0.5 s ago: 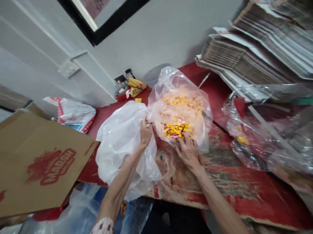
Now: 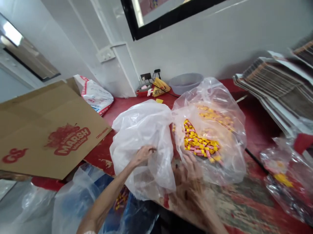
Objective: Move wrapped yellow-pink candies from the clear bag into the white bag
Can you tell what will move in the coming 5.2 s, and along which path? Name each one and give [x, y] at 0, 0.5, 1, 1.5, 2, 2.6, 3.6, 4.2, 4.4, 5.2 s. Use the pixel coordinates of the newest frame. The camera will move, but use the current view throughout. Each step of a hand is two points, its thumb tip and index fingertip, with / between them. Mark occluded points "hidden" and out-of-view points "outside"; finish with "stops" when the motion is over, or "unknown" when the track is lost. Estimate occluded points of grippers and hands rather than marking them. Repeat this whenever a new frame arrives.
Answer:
white plastic bag: [143, 144] [143, 146] [144, 142] [144, 138] [144, 142] [146, 133] [141, 135] [138, 139] stops
yellow-pink candy: hidden hidden hidden hidden hidden hidden hidden hidden [207, 149] [182, 173]
left hand: [149, 148]/[153, 146] [147, 138]/[146, 132] [151, 113]/[150, 109] [130, 95]/[131, 99] [139, 133]/[140, 136] [147, 127]/[148, 124] [140, 171]/[146, 164] [146, 162]/[148, 149] [166, 169]/[164, 159] [179, 169]/[176, 166]
right hand: [182, 164]/[181, 155] [159, 156]/[157, 155] [159, 151]/[157, 152] [163, 150]/[160, 147] [163, 152]/[162, 153] [162, 146]/[165, 140] [170, 167]/[168, 158] [202, 153]/[199, 148] [203, 156]/[199, 151] [183, 176]/[181, 171]

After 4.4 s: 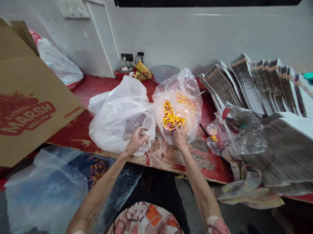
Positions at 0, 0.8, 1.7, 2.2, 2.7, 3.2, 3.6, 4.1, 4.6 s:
yellow-pink candy: [178, 125] [160, 141] hidden hidden hidden [133, 133] [150, 150] [157, 154] [138, 164]
yellow-pink candy: hidden hidden [178, 130] [168, 141] [157, 146] [158, 144] [157, 146] [161, 150] hidden
left hand: [149, 137]/[147, 131] [159, 137]/[156, 136] [165, 151]/[166, 150] [163, 154]/[164, 154] [137, 129]/[139, 124] [132, 126]/[133, 124] [155, 142]/[155, 142] [161, 147]/[161, 147] [164, 151]/[164, 150]
right hand: [175, 130]/[172, 127] [161, 142]/[159, 140] [175, 129]/[175, 128] [166, 141]/[167, 141] [159, 146]/[156, 146] [158, 144]/[157, 144] [159, 147]/[159, 144] [183, 133]/[179, 129] [177, 130]/[176, 126]

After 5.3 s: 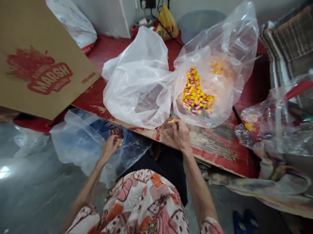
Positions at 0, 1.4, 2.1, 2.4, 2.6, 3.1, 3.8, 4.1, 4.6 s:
yellow-pink candy: [172, 121] hidden hidden hidden hidden hidden [156, 114] [164, 130] [160, 129]
yellow-pink candy: hidden hidden [195, 109] [177, 122] [173, 124] [173, 122] [173, 121] [172, 125] hidden
left hand: [121, 137]/[119, 137] [169, 129]/[172, 131] [173, 130]/[176, 131] [171, 130]/[173, 131] [162, 119]/[167, 115] [152, 98]/[155, 94] [159, 102]/[160, 105] [169, 123]/[169, 122] [172, 126]/[172, 126]
right hand: [176, 120]/[174, 123] [189, 120]/[185, 122] [194, 110]/[196, 111] [178, 123]/[179, 124] [174, 125]/[174, 126] [174, 124]/[174, 125] [173, 121]/[172, 123] [175, 126]/[172, 125] [193, 108]/[191, 106]

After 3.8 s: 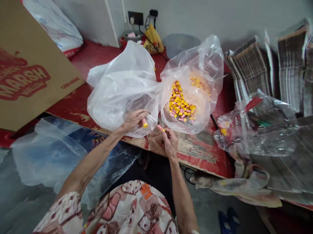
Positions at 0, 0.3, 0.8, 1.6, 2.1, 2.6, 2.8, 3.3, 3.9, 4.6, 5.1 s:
yellow-pink candy: [145, 123] [153, 138] [149, 138] [142, 137] hidden hidden hidden hidden hidden hidden hidden
yellow-pink candy: hidden hidden hidden [163, 129] [157, 133] [159, 132] [157, 135] hidden hidden [143, 130] hidden
yellow-pink candy: hidden hidden hidden hidden hidden hidden hidden hidden [166, 129] [159, 129] hidden
left hand: [147, 111]/[149, 114] [158, 131]/[158, 130] [160, 134]/[161, 134] [142, 139]/[143, 137] [116, 126]/[117, 121] [146, 119]/[147, 117] [156, 135]/[156, 135] [159, 137]/[161, 139] [140, 107]/[143, 105] [151, 123]/[151, 121] [162, 137]/[162, 136]
right hand: [161, 129]/[160, 131] [163, 134]/[160, 133] [179, 117]/[177, 115] [163, 130]/[162, 129] [158, 135]/[155, 133] [159, 132]/[159, 131] [157, 136]/[157, 133] [176, 108]/[174, 106] [166, 130]/[165, 131] [160, 130]/[161, 130] [185, 132]/[183, 126]

